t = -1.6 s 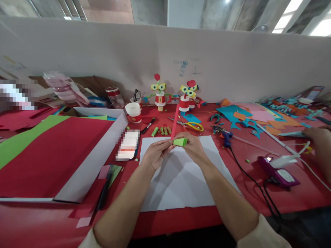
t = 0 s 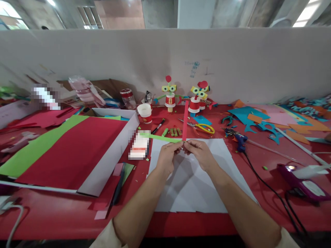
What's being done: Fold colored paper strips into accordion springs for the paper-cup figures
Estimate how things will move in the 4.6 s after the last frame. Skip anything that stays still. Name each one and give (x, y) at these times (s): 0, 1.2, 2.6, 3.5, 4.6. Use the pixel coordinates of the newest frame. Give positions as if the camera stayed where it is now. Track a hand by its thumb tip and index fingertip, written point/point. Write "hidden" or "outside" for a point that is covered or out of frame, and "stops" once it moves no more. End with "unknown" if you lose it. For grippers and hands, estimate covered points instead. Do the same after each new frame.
right hand: (183, 143)/(183, 149) (184, 144)/(186, 152) (193, 137)/(190, 141) (187, 141)/(189, 142) (185, 146)/(185, 146)

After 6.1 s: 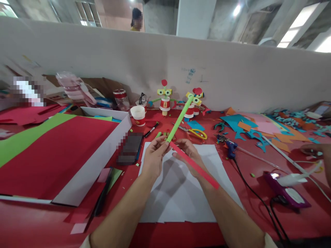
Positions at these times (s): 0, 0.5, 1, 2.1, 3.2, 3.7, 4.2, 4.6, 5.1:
interfolded red and green paper strips: (169, 141) (175, 145) (180, 143) (174, 148) (172, 147) (174, 151) (175, 149) stops
left hand: (171, 143)/(167, 138) (176, 148)/(173, 145) (162, 148)/(153, 135) (176, 148)/(176, 149) (174, 148)/(173, 149) (177, 151)/(174, 151) (176, 150)/(175, 150) stops
right hand: (174, 153)/(175, 143) (177, 146)/(176, 148) (181, 143)/(182, 145) (176, 149)/(176, 151) (176, 151)/(173, 153) (176, 150)/(175, 150) stops

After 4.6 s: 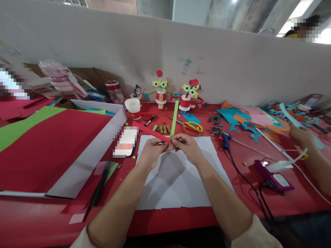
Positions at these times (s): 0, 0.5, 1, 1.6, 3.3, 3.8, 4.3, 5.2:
interfolded red and green paper strips: (171, 140) (172, 139) (171, 138) (172, 139) (164, 136) (173, 139) stops
left hand: (172, 143)/(171, 142) (173, 142)/(172, 141) (171, 138)/(171, 140) (172, 140)/(170, 139) (165, 135)/(164, 137) (174, 139)/(174, 142) (174, 139)/(173, 140) (175, 140)/(174, 137)
right hand: (171, 141)/(171, 141) (172, 140)/(173, 140) (177, 135)/(176, 139) (172, 140)/(172, 146) unknown

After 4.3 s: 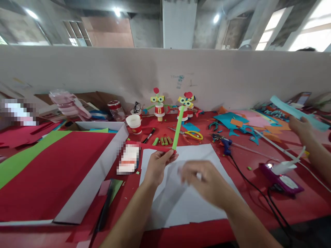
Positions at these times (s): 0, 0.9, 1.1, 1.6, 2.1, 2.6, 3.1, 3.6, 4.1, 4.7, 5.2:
left hand: (174, 150)/(174, 152) (176, 151)/(175, 148) (172, 149)/(170, 147) (174, 153)/(173, 151) (175, 153)/(177, 149) (176, 154)/(178, 152) (177, 153)/(177, 154) (175, 152)/(170, 154) (175, 152)/(171, 155) (173, 151)/(167, 155) (174, 151)/(171, 154)
right hand: (184, 156)/(181, 156) (175, 151)/(176, 152) (174, 153)/(172, 150) (176, 152)/(175, 152) (176, 151)/(177, 151) (176, 152)/(179, 152) (177, 150)/(182, 151) (174, 153)/(173, 152) (175, 152)/(174, 153) (172, 155)/(172, 153) (174, 154)/(174, 150)

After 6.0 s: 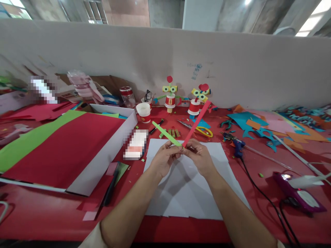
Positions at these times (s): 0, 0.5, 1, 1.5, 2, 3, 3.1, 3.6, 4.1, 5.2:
right hand: (181, 149)/(181, 149) (183, 146)/(181, 150) (180, 148)/(181, 152) (185, 145)/(185, 149) (185, 145)/(186, 146) (183, 147)/(185, 144) (182, 147)/(184, 144) (185, 151)/(184, 148) (186, 153)/(184, 152) (182, 147)/(180, 142)

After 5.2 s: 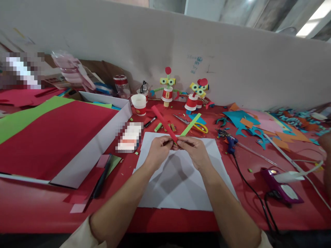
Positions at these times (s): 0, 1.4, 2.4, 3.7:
left hand: (176, 142)/(180, 142) (176, 142)/(169, 141) (178, 139)/(176, 139) (177, 139)/(176, 137)
right hand: (178, 142)/(176, 136) (175, 144)/(177, 146) (177, 141)/(177, 142) (182, 142)/(179, 139)

